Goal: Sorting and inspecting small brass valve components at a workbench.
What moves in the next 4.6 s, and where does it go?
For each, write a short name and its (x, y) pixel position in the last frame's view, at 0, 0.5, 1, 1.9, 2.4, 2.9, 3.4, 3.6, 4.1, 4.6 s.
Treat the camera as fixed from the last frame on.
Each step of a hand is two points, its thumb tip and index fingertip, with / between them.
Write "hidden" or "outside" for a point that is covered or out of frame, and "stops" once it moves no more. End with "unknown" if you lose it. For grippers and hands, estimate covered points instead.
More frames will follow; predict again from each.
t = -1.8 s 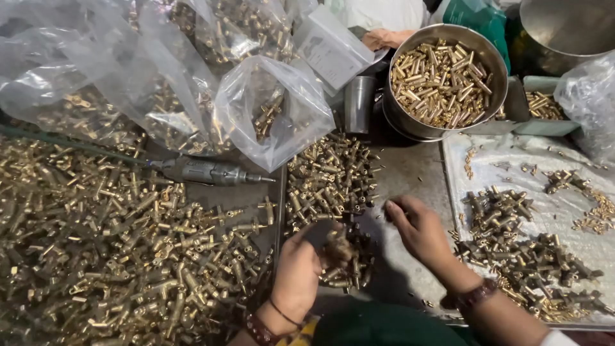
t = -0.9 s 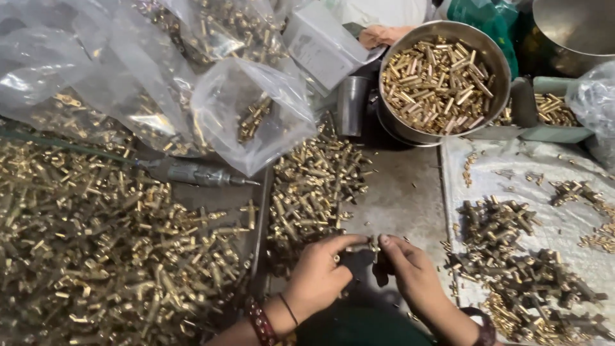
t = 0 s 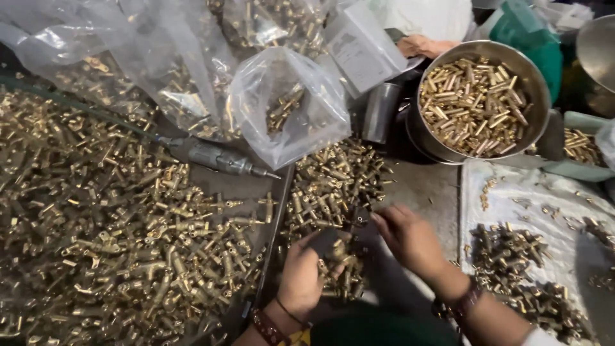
handful of brass valves: (338, 256) (343, 263) (365, 292) (364, 298) (336, 274) (344, 287) (355, 302) (355, 307) (358, 308) (357, 297)
brass valve: hidden (365, 227) (381, 261) (379, 265) hidden hidden hidden hidden hidden hidden
brass valve: hidden hidden hidden hidden hidden (358, 225) (376, 267) (378, 265) (381, 272) (373, 263)
left hand: (326, 238)/(343, 237) (344, 238)/(360, 235) (367, 277)/(380, 240) (365, 276)/(379, 264) (318, 249)/(331, 252) (343, 256)/(352, 241) (358, 280)/(367, 250) (364, 280)/(373, 261) (363, 271)/(375, 278) (357, 277)/(364, 258)
right hand: (376, 220)/(377, 220) (379, 232)/(374, 223) (401, 252)/(391, 272) (392, 261)/(395, 278) (361, 207)/(366, 203) (369, 235)/(367, 223) (391, 263)/(385, 279) (390, 261)/(390, 279) (393, 270)/(395, 272) (387, 248)/(386, 274)

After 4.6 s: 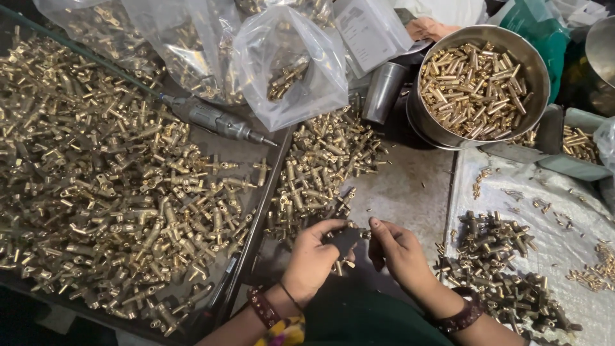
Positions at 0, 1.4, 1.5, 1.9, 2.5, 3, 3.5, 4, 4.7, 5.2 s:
handful of brass valves: (342, 262) (339, 264) (338, 265) (344, 263) (339, 246) (341, 246) (341, 248) (339, 246) (340, 236) (339, 233)
brass valve: hidden hidden hidden hidden hidden hidden hidden (379, 210) (384, 230) (383, 229)
left hand: (344, 244)/(354, 227) (347, 243)/(359, 224) (350, 240)/(360, 231) (345, 238)/(358, 233) (329, 213)/(353, 217) (326, 215)/(351, 222) (333, 219)/(352, 226) (325, 215)/(351, 208) (321, 213)/(339, 195) (321, 208)/(340, 198)
right hand: (377, 221)/(373, 246) (376, 225)/(370, 244) (376, 227)/(373, 243) (372, 240)/(378, 237) (372, 230)/(370, 246) (360, 242)/(361, 216) (362, 244)/(356, 223) (390, 212)/(382, 211) (393, 225)/(387, 220) (391, 226)/(385, 222)

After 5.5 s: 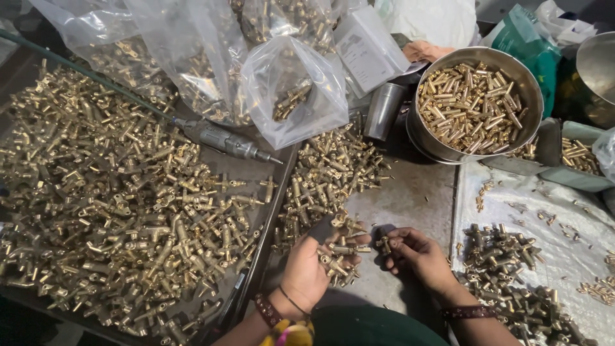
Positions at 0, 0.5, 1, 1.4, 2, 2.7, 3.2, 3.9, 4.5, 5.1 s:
handful of brass valves: (343, 247) (341, 247) (343, 248) (343, 259) (337, 241) (303, 97) (293, 103) stops
brass valve: (384, 243) (384, 245) (367, 235) hidden hidden hidden hidden hidden hidden hidden
left hand: (322, 219)/(345, 221) (321, 218)/(345, 222) (324, 223)/(343, 222) (332, 231)/(349, 230) (316, 214)/(340, 215) (287, 95)/(297, 77) (330, 260)/(343, 258) (333, 261)/(346, 254) (344, 269)/(353, 240) (346, 274)/(358, 243)
right hand: (394, 241)/(387, 238) (394, 242)/(389, 239) (388, 255)/(386, 241) (375, 270)/(356, 254) (411, 241)/(408, 237) (412, 239)/(409, 236) (358, 242)/(356, 227) (358, 239)/(372, 224) (380, 250)/(364, 245) (384, 243)/(375, 245)

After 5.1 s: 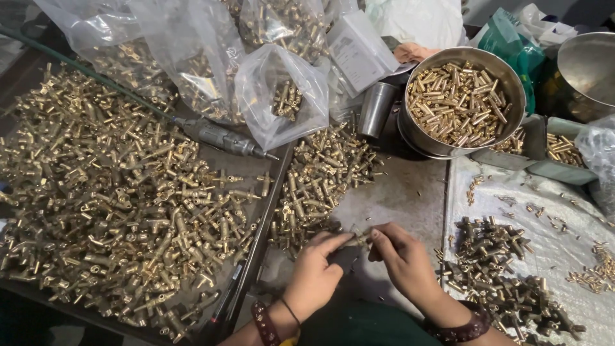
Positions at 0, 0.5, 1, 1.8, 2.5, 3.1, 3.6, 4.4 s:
handful of brass valves: hidden hidden hidden (320, 247) (337, 274) (339, 271) (337, 267) (321, 243)
left hand: (340, 265)/(352, 236) (342, 264)/(356, 232) (340, 238)/(357, 250) (310, 223)/(324, 230) (347, 258)/(356, 239) (348, 253)/(355, 230) (337, 234)/(350, 249) (306, 224)/(321, 221)
right hand: (376, 235)/(368, 237) (381, 231)/(377, 250) (374, 244)/(376, 245) (366, 248)/(359, 231) (355, 251)/(357, 232) (374, 236)/(369, 256) (365, 249)/(368, 247) (367, 253)/(364, 245)

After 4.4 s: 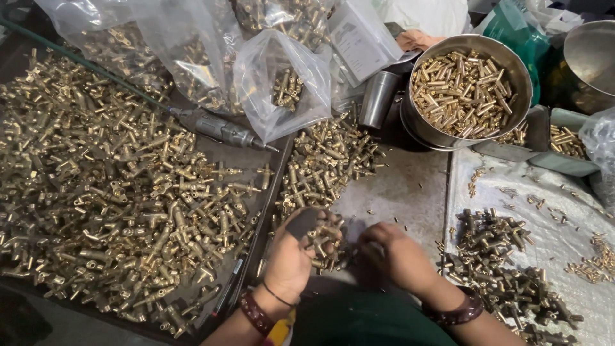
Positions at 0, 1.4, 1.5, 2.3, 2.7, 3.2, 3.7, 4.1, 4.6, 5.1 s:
handful of brass valves: (324, 236) (342, 271) (339, 271) (340, 262) (326, 254) (325, 261) (335, 270) (337, 257) (339, 271) (334, 272)
brass valve: hidden hidden hidden hidden hidden (375, 219) (357, 231) (357, 241) stops
left hand: (309, 218)/(324, 215) (350, 247)/(358, 228) (352, 244)/(360, 238) (345, 242)/(353, 235) (315, 225)/(334, 223) (325, 236)/(332, 222) (344, 238)/(356, 238) (335, 261)/(350, 231) (346, 236)/(362, 243) (349, 243)/(356, 240)
right hand: (369, 246)/(366, 238) (376, 234)/(376, 251) (377, 235)/(380, 248) (377, 229)/(372, 253) (350, 256)/(341, 232) (369, 229)/(371, 213) (370, 236)/(361, 225) (376, 229)/(368, 253) (377, 242)/(378, 237) (371, 234)/(377, 236)

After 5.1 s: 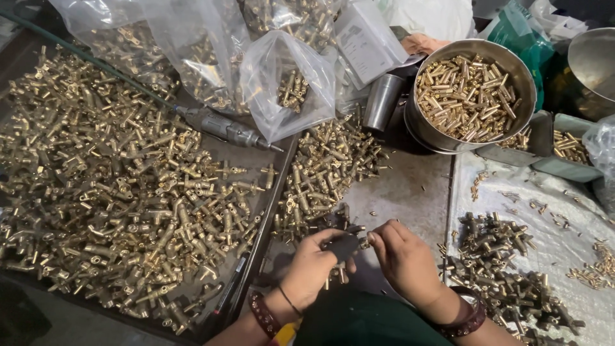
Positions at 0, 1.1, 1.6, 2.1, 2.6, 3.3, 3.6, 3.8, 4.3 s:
handful of brass valves: (335, 274) (320, 262) (324, 274) (322, 279) (318, 284) (321, 275) (321, 270) (327, 266) (321, 269)
brass valve: hidden hidden (338, 235) (343, 237) (352, 245) (345, 242) (338, 246) hidden hidden
left hand: (350, 245)/(357, 242) (317, 231)/(323, 226) (335, 250)/(340, 230) (334, 249)/(338, 217) (336, 250)/(349, 247) (330, 250)/(339, 232) (319, 250)/(331, 231) (315, 232)/(332, 239) (306, 228)/(336, 237)
right hand: (373, 236)/(378, 238) (357, 238)/(356, 225) (345, 239)/(342, 222) (363, 229)/(360, 251) (359, 243)/(361, 240) (356, 237)/(363, 253) (352, 238)/(349, 245) (342, 252)/(335, 236) (371, 229)/(355, 230)

